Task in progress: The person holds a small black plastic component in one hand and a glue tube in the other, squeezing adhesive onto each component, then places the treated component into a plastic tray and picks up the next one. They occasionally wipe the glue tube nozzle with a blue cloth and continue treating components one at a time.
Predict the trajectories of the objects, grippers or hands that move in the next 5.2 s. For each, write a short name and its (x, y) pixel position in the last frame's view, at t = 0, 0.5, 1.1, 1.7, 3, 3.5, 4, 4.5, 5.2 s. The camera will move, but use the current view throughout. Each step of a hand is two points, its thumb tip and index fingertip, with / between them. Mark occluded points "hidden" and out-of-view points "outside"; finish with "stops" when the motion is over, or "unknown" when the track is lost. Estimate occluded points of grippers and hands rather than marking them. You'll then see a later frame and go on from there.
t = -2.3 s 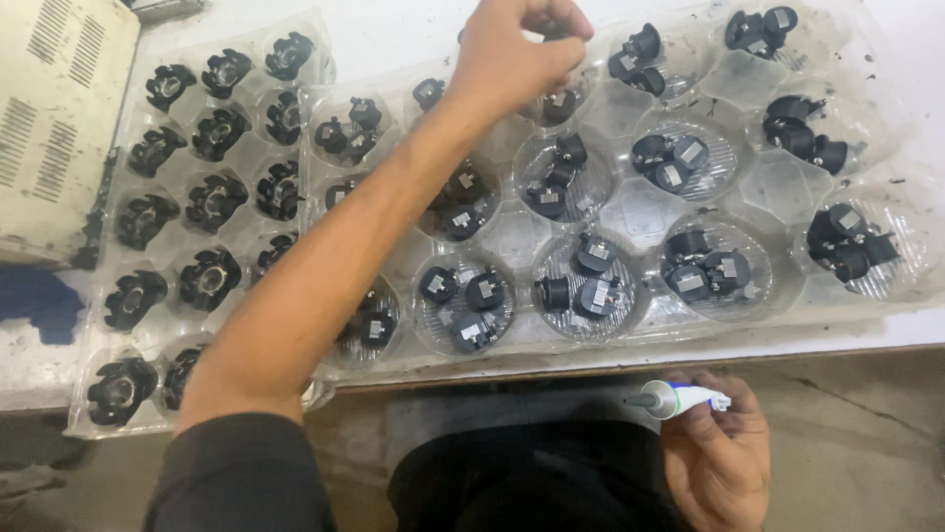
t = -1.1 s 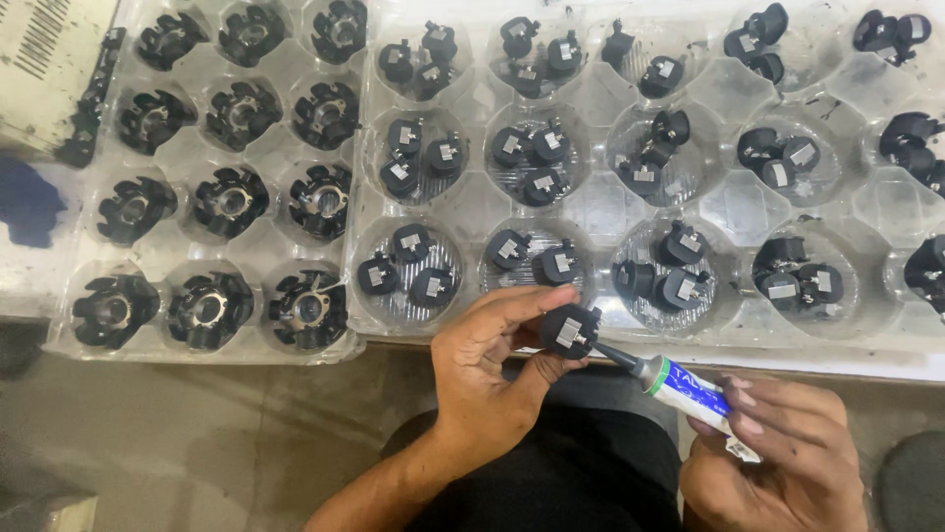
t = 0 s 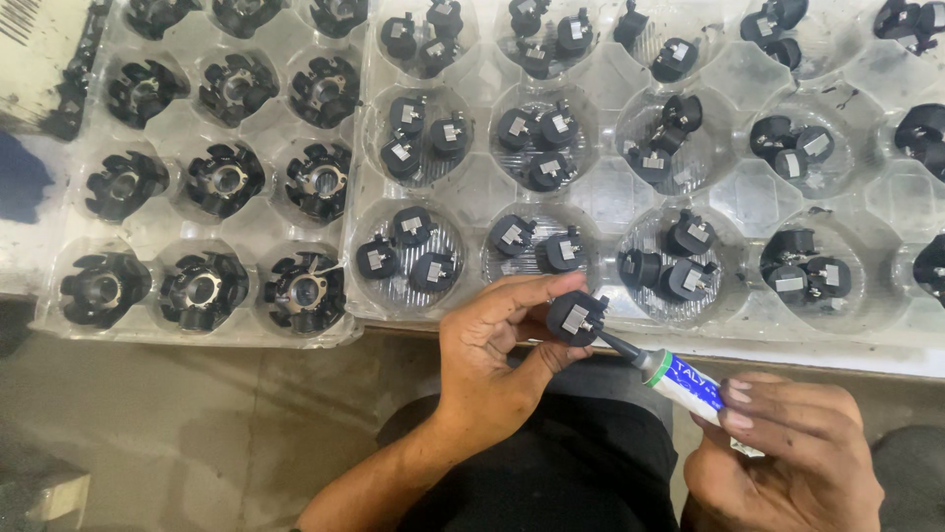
white and blue glue tube: (690, 387) (681, 385) (686, 397) (689, 403) (841, 362) (854, 393) (793, 365) (681, 395) (668, 397)
small black labelled component: (576, 318) (572, 316) (593, 356) (585, 360) hidden (692, 22) stops
small black labelled component: (631, 27) (631, 27) (631, 27) (631, 27) hidden hidden (649, 184) (562, 313) (545, 325)
left hand: (580, 344)/(575, 280) (582, 347)/(573, 280) (585, 383)/(587, 321) (562, 384)/(584, 332) (729, 20)/outside (696, 31)/(698, 2) (638, 218)/(607, 171) (569, 339)/(558, 283) (558, 356)/(549, 294)
right hand: (697, 414)/(740, 420) (690, 415)/(735, 418) (685, 421)/(746, 426) (692, 432)/(748, 431) (856, 376)/(897, 395) (882, 407)/(895, 382) (814, 384)/(859, 391) (685, 427)/(722, 418) (671, 432)/(699, 431)

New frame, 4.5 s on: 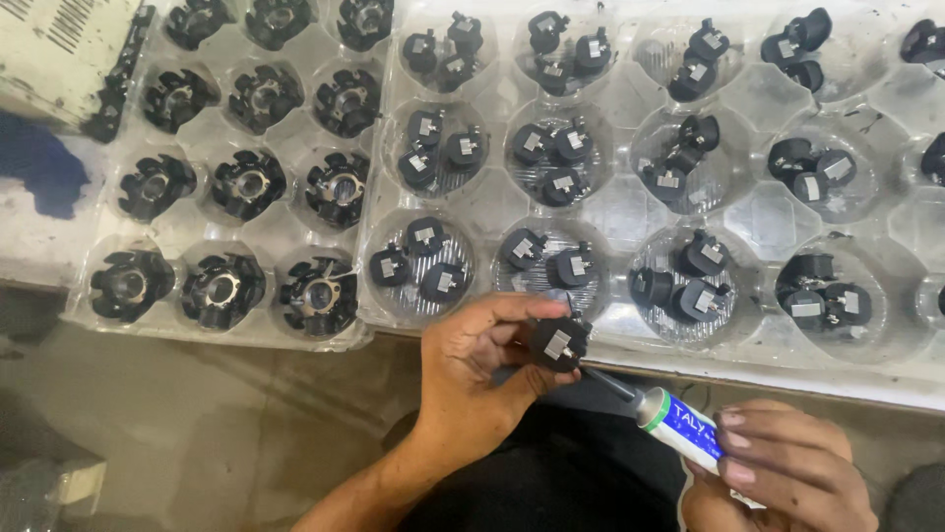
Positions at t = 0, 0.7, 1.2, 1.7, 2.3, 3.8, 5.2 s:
white and blue glue tube: (684, 429) (671, 430) (669, 430) (671, 435) (680, 448) (803, 469) (795, 448)
small black labelled component: (560, 343) (546, 353) (547, 353) (551, 357) (575, 398) hidden (661, 43)
small black labelled component: (691, 78) (691, 78) (691, 78) (691, 78) (691, 78) (691, 78) (598, 349)
left hand: (567, 367)/(558, 310) (555, 384)/(548, 321) (554, 384)/(551, 318) (564, 395)/(555, 326) (569, 430)/(576, 366) (654, 51)/(661, 32) (646, 409)/(657, 306)
right hand: (687, 462)/(726, 456) (672, 466)/(700, 467) (680, 458)/(704, 470) (685, 462)/(719, 476) (679, 467)/(738, 484) (820, 490)/(868, 524) (808, 477)/(842, 471)

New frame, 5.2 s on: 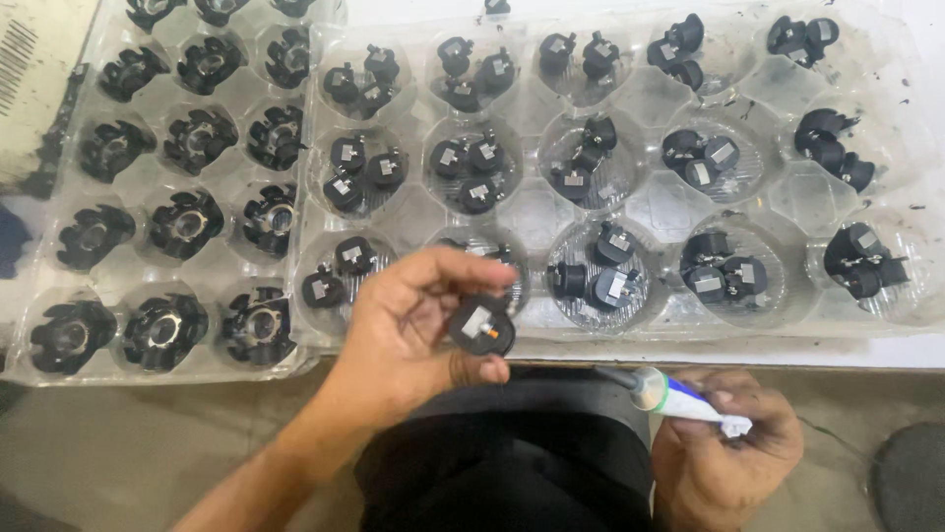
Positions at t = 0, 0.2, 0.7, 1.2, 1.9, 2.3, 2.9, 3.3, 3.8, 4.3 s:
white and blue glue tube: (681, 400) (618, 420) (554, 411) (565, 413) (585, 417) (571, 404) (559, 392) (707, 396) (723, 379) (768, 374)
small black labelled component: (481, 327) (458, 358) (453, 356) (447, 350) (451, 361) (462, 371) (449, 362) (537, 120) hidden hidden
left hand: (505, 371)/(503, 274) (470, 383)/(456, 320) (442, 373)/(432, 321) (444, 373)/(429, 313) (448, 387)/(440, 325) (441, 393)/(456, 341) (430, 377)/(459, 332) (545, 154)/(537, 98) (606, 92)/(550, 64) (709, 29)/(705, 3)
right hand: (691, 425)/(721, 415) (618, 439)/(662, 436) (566, 429)/(585, 432) (574, 439)/(581, 433) (590, 441)/(618, 423) (572, 428)/(602, 416) (588, 408)/(612, 411) (712, 401)/(760, 436) (734, 390)/(778, 410) (789, 392)/(812, 387)

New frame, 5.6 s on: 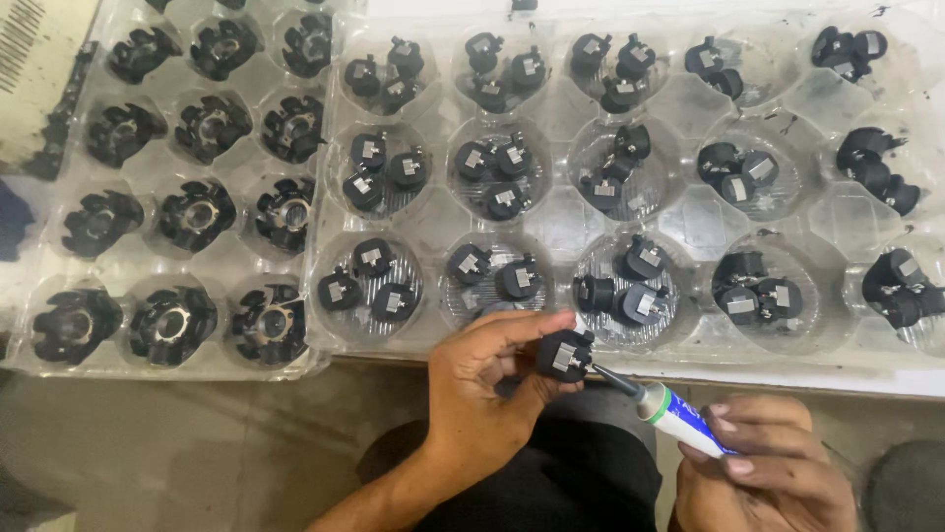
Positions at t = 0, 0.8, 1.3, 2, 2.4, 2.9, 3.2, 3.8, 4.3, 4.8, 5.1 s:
white and blue glue tube: (681, 421) (654, 431) (654, 439) (697, 463) (660, 453) (651, 450) (652, 457) (817, 478) (801, 436) (815, 408) (825, 411)
small black labelled component: (564, 355) (549, 363) (547, 366) (567, 398) (560, 411) (554, 407) (547, 416) (688, 132) (783, 58) (767, 66) (767, 66)
left hand: (565, 372)/(567, 320) (542, 386)/(547, 330) (543, 395)/(542, 333) (565, 429)/(562, 363) (550, 443)/(557, 383) (531, 430)/(564, 380) (519, 432)/(568, 393) (695, 173)/(699, 101) (774, 73)/(777, 28) (733, 54)/(760, 37) (709, 66)/(720, 42)
right hand: (683, 439)/(741, 459) (663, 458)/(695, 456) (663, 475)/(688, 471) (695, 487)/(735, 481) (667, 478)/(700, 487) (662, 467)/(700, 481) (668, 479)/(700, 474) (819, 485)/(863, 505) (814, 454)/(849, 473) (830, 429)/(868, 442) (854, 430)/(875, 434)

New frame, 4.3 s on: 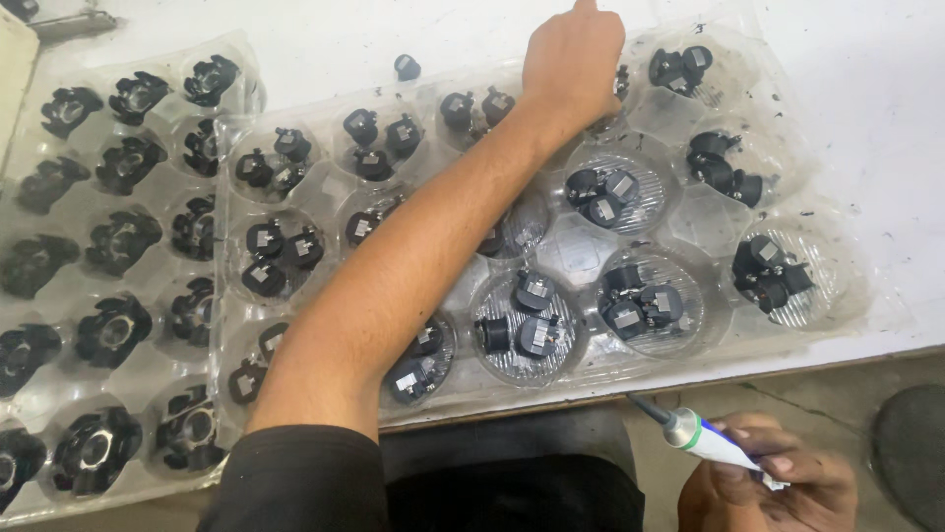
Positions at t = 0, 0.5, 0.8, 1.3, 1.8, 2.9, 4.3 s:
white and blue glue tube: (713, 443) (715, 413) (721, 415) (698, 419) (635, 433) (490, 504) outside
small black labelled component: hidden hidden hidden (575, 59) (361, 458) (269, 496) outside
left hand: (609, 99)/(597, 61) (568, 89)/(588, 70) (551, 103)/(556, 80) (588, 107)/(576, 67) (404, 492)/(379, 396) (331, 504)/(300, 444) outside/(338, 468)
right hand: (727, 461)/(763, 474) (731, 433)/(768, 439) (748, 431)/(769, 430) (707, 438)/(739, 454) (647, 459)/(679, 426) outside/(517, 530) outside

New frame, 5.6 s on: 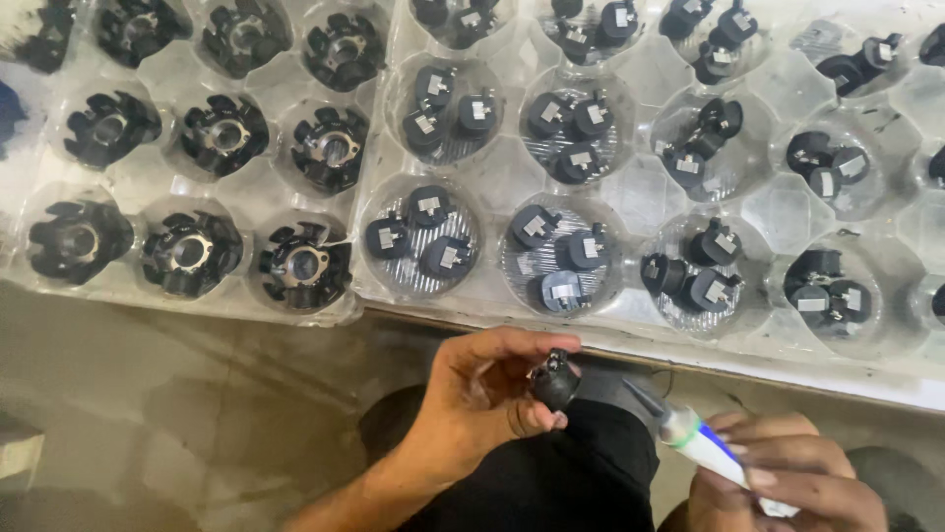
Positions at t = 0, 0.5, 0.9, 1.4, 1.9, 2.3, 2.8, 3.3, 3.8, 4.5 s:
white and blue glue tube: (706, 448) (804, 482) (833, 458) (845, 459) (873, 462) (805, 442) (698, 436) (676, 429) (666, 434) (681, 453)
small black labelled component: (555, 381) (807, 92) hidden hidden hidden (831, 31) stops
small black labelled component: (842, 72) (842, 72) (842, 72) (871, 61) (918, 44) (706, 318) (607, 349) (591, 353) (574, 353) (583, 403)
left hand: (552, 415)/(563, 344) (772, 129)/(806, 64) unknown
right hand: (704, 449)/(761, 457) (809, 495)/(859, 510) (845, 473)/(879, 494) (848, 469)/(898, 495) (893, 487)/(912, 480) (805, 449)/(843, 475) (717, 477)/(743, 465) (696, 485)/(712, 468) (686, 486)/(703, 468) (667, 474)/(718, 482)

